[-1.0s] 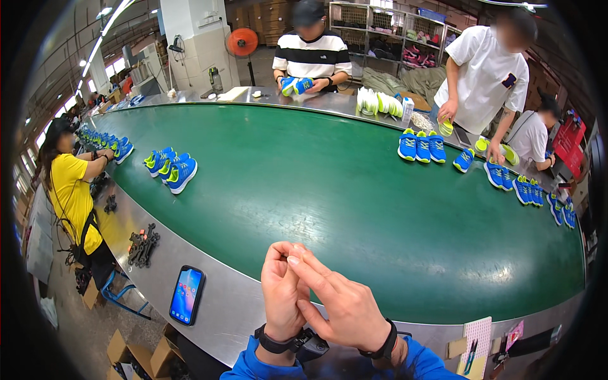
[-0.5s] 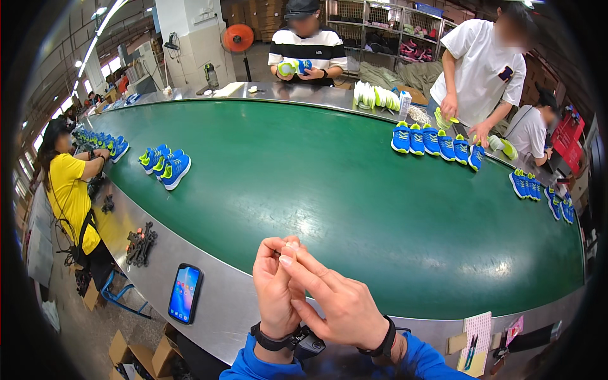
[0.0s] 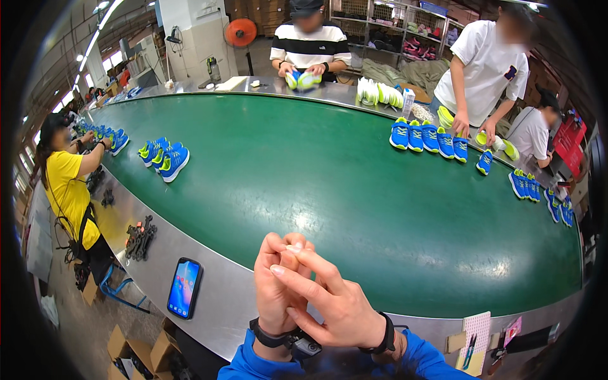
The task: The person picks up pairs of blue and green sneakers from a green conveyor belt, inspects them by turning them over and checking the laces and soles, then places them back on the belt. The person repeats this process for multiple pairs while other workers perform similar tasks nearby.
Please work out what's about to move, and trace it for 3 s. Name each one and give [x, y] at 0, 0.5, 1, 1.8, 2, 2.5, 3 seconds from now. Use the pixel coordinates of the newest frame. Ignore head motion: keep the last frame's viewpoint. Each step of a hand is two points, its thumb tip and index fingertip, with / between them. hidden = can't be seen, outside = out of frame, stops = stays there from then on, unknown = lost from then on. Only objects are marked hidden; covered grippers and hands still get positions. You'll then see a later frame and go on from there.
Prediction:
pair of blue and green sneakers: [407, 135] [407, 135] [407, 135] [395, 131] [389, 135] [356, 260] [338, 367]
left hand: [286, 251]/[283, 250] [315, 254]/[311, 256] [319, 248]/[306, 262] [332, 257]/[338, 272] [330, 254]/[337, 269] [317, 267]/[319, 271] [326, 379]/[320, 353]
right hand: [298, 307]/[279, 271] [310, 304]/[307, 267] [343, 280]/[324, 261] [388, 140]/[406, 138] [384, 146]/[399, 142] [392, 247]/[379, 221] [439, 339]/[433, 312]

